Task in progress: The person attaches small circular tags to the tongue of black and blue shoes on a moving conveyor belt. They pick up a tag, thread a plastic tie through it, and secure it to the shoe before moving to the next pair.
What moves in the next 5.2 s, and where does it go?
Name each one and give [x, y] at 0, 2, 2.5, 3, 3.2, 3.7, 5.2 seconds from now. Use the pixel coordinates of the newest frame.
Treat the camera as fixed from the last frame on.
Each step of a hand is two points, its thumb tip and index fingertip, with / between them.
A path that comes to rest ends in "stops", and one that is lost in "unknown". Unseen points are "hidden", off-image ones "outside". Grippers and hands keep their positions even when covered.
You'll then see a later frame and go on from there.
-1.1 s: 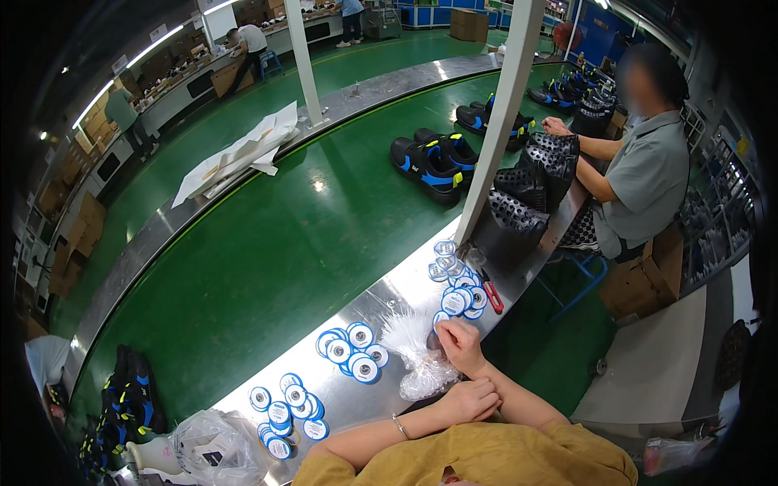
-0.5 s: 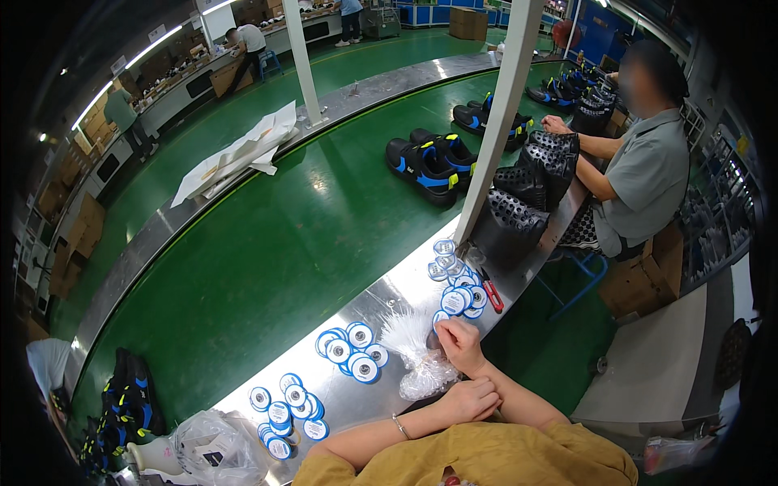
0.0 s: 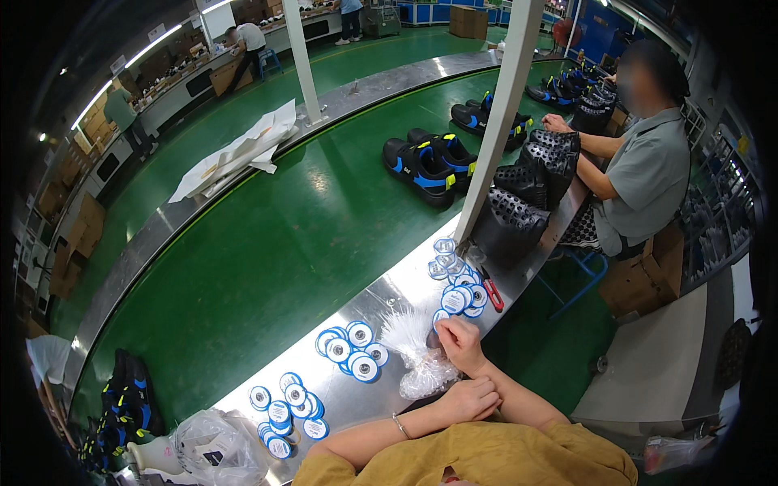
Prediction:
round blue and white tag: [440, 318] [444, 321] [445, 322] [446, 323] [446, 323] [449, 324] [472, 275]
right hand: [439, 327]/[440, 326] [443, 329]/[444, 329] [445, 330]/[445, 330] [446, 330]/[447, 331] [446, 331]/[447, 331] [450, 332]/[449, 332] [474, 276]/[467, 276]

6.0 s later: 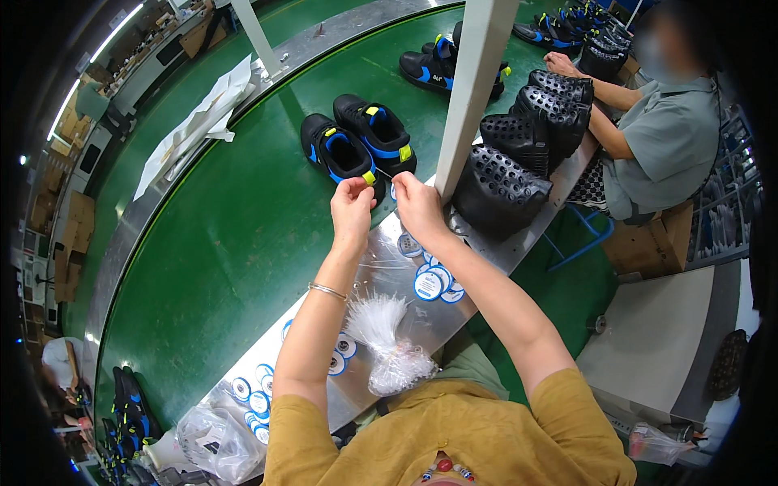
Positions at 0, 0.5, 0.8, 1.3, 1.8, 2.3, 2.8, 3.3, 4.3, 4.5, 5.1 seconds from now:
round blue and white tag: [395, 191] [383, 192] [373, 195] [356, 202] hidden hidden hidden hidden [288, 254] [288, 260] [280, 282]
thin clear plastic tie: [383, 174] [375, 183] [370, 187] [360, 193] [347, 186] [344, 182] [337, 191] [333, 197] [319, 214] [315, 215] [304, 233]
left hand: [370, 184]/[367, 181] [358, 180]/[363, 181] [359, 184]/[363, 185] [345, 202]/[344, 201] [334, 186]/[333, 188] [338, 194]/[341, 180] [340, 203]/[334, 181] [335, 211]/[330, 189] [311, 215]/[317, 216] [303, 220]/[305, 217] [291, 235]/[293, 231]
right hand: [397, 181]/[395, 181] [387, 182]/[383, 182] [375, 185]/[376, 185] [385, 192]/[385, 189] [368, 179]/[360, 172] [348, 182]/[348, 177] [340, 200]/[337, 186] [338, 206]/[334, 193] [358, 227]/[357, 221] [358, 255]/[357, 250] [359, 308]/[364, 302]

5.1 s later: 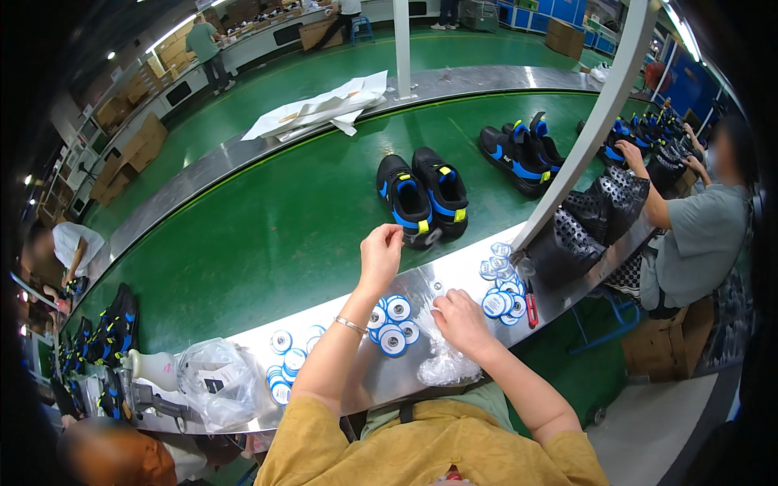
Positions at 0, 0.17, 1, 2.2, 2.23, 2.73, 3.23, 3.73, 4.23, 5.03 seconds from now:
round blue and white tag: [432, 237] [385, 262] stops
round blue and white tag: hidden hidden [372, 315] [372, 315] [372, 315] [372, 315] [372, 315] [370, 315] [367, 315] [408, 303]
thin clear plastic tie: hidden hidden hidden [453, 256] [452, 255] [440, 296] [432, 316] [463, 302] [448, 303] [421, 298]
left hand: [400, 231]/[401, 229] [403, 256]/[403, 251] [438, 341]/[440, 331] [453, 351]/[453, 329] [452, 351]/[453, 329] [429, 326]/[428, 311] [431, 326]/[434, 329] [373, 314]/[363, 304] [368, 309]/[358, 303] [403, 300]/[399, 300]
right hand: [434, 314]/[440, 310] [438, 310]/[445, 306] [448, 303]/[449, 300] [468, 252]/[462, 247] [470, 249]/[464, 244] [455, 296]/[451, 293] [442, 309]/[439, 308] [469, 294]/[464, 295] [455, 304]/[448, 303] [423, 308]/[417, 290]

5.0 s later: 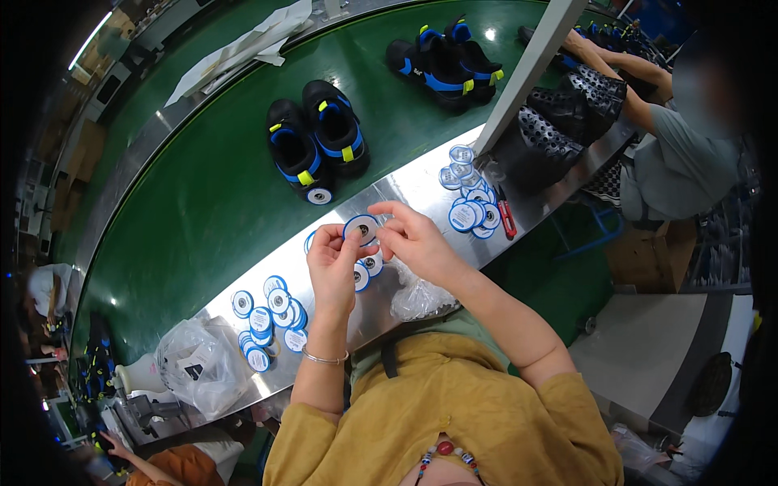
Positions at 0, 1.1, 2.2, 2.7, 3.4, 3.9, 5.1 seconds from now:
black and blue shoe: [429, 73] [429, 73] [421, 92] [418, 94] [411, 92] [391, 86] [391, 86]
round blue and white tag: [361, 231] [376, 261] hidden hidden [470, 152] [412, 139] [399, 146]
thin clear plastic tie: [376, 222] [381, 222] [441, 143] [427, 134] [408, 134] [406, 129] [387, 130]
left hand: [354, 229]/[351, 229] [381, 220]/[382, 220] [406, 123]/[416, 112] [406, 132]/[408, 136] [401, 128]/[398, 134] [385, 118]/[383, 122] [381, 130]/[384, 129]
right hand: [380, 233]/[370, 213] [392, 226]/[386, 222] [452, 153]/[452, 154] [439, 145]/[439, 144] [418, 140]/[418, 142] [425, 132]/[422, 127] [394, 122]/[395, 125]

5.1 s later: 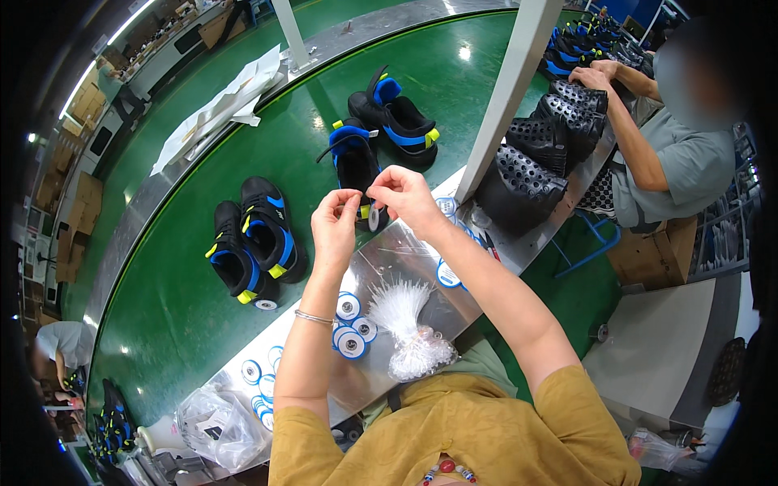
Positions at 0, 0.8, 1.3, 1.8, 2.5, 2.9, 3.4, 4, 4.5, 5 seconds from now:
black and blue shoe: [354, 162] [354, 162] [354, 162] [354, 162] [354, 162] [333, 188] [331, 194] [321, 200] [327, 193] [328, 193]
round blue and white tag: [374, 217] [366, 222] [365, 224] [357, 231] [354, 235] [354, 255] stops
thin clear plastic tie: [363, 197] [354, 203] [349, 206] [352, 216] [347, 214] hidden hidden hidden hidden hidden
left hand: [357, 197]/[361, 195] [348, 204]/[349, 201] [350, 211]/[351, 190] [354, 220]/[348, 190] [343, 212]/[336, 189] [316, 192]/[305, 175] [325, 178]/[335, 156] [317, 203]/[293, 185] [321, 205]/[309, 186] [334, 210]/[320, 183]
right hand: [368, 189]/[371, 191] [357, 197]/[362, 198] [353, 207]/[357, 205] [358, 219]/[361, 216] [351, 218]/[355, 215] [349, 170]/[351, 172] [353, 163]/[359, 167] [322, 181]/[322, 174] [337, 199]/[333, 196] [351, 197]/[341, 184]

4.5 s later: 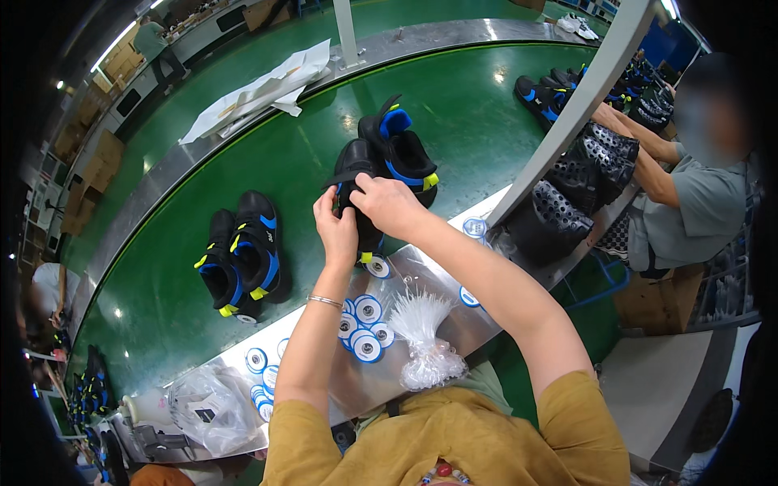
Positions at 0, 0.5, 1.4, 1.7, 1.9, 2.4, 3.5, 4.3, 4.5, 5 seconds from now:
black and blue shoe: [360, 198] [361, 198] [350, 198] [348, 199] [333, 203] [311, 214] [281, 219] stops
black and blue shoe: [402, 153] [402, 153] [402, 153] [402, 153] [402, 153] [383, 160] [359, 198] [361, 207] [361, 209] [353, 206]
left hand: [347, 208]/[337, 187] [360, 215]/[348, 185] [365, 233]/[334, 191] [364, 236]/[348, 194] [357, 237]/[343, 199] [312, 216]/[301, 206] [342, 202]/[335, 179] [342, 207]/[342, 183] [343, 209]/[342, 199] [337, 214]/[334, 208]
right hand: [366, 205]/[362, 201] [381, 205]/[373, 190] [385, 214]/[371, 191] [380, 216]/[369, 195] [375, 215]/[363, 197] [399, 191]/[390, 177] [382, 193]/[370, 180] [371, 195]/[369, 199] [367, 189]/[360, 187] [348, 213]/[345, 209]

